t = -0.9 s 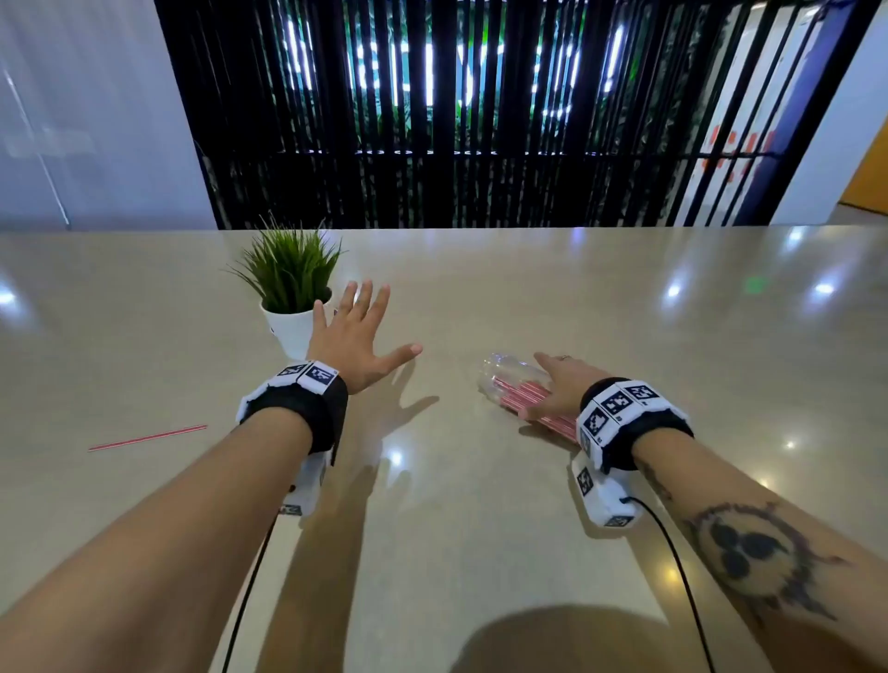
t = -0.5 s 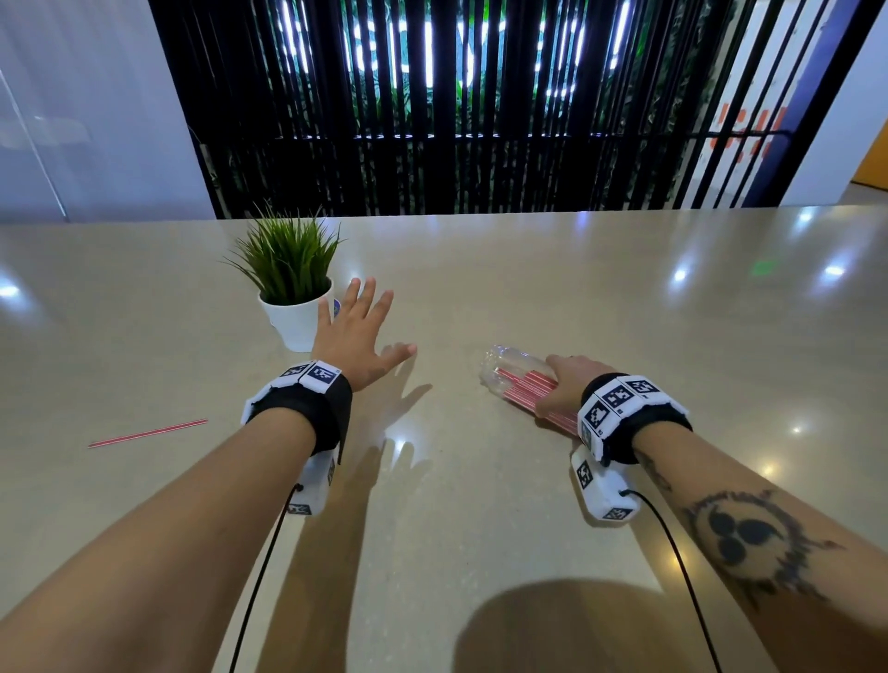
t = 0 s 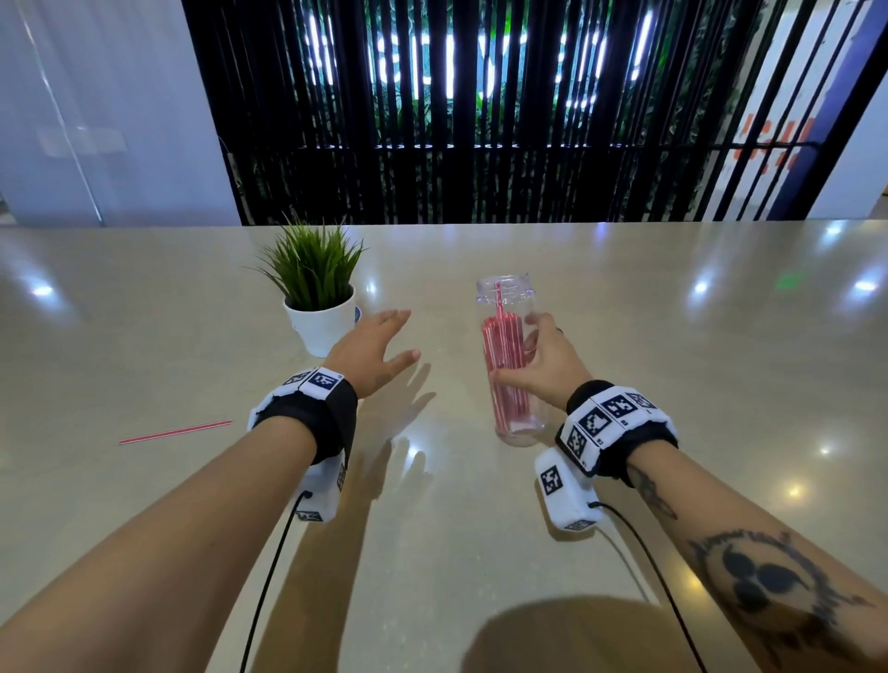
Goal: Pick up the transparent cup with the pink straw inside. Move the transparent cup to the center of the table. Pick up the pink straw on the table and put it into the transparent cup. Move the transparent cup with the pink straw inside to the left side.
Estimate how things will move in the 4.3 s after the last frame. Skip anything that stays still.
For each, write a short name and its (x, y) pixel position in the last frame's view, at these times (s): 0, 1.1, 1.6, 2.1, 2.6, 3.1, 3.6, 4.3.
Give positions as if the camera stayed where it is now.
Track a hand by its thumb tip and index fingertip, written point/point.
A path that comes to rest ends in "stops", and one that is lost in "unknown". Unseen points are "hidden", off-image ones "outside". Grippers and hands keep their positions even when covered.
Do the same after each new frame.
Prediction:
transparent cup with pink straws: (511, 361) (297, 388) (302, 399) (326, 394) (340, 389) (295, 377) (227, 327) (237, 306)
single pink straw: (176, 432) (191, 434) (190, 418) (168, 261) (280, 323) hidden hidden hidden
left hand: (418, 349)/(407, 308) (198, 424)/(190, 428) (193, 413)/(202, 408) (191, 246)/(190, 246) (302, 295)/(305, 315) (312, 372)/(287, 329) (258, 324)/(222, 302) (256, 310)/(223, 288)
right hand: (490, 376)/(522, 320) (267, 401)/(308, 338) (273, 414)/(313, 351) (299, 409)/(339, 345) (312, 406)/(350, 337) (272, 398)/(315, 332) (241, 391)/(266, 339) (252, 361)/(263, 318)

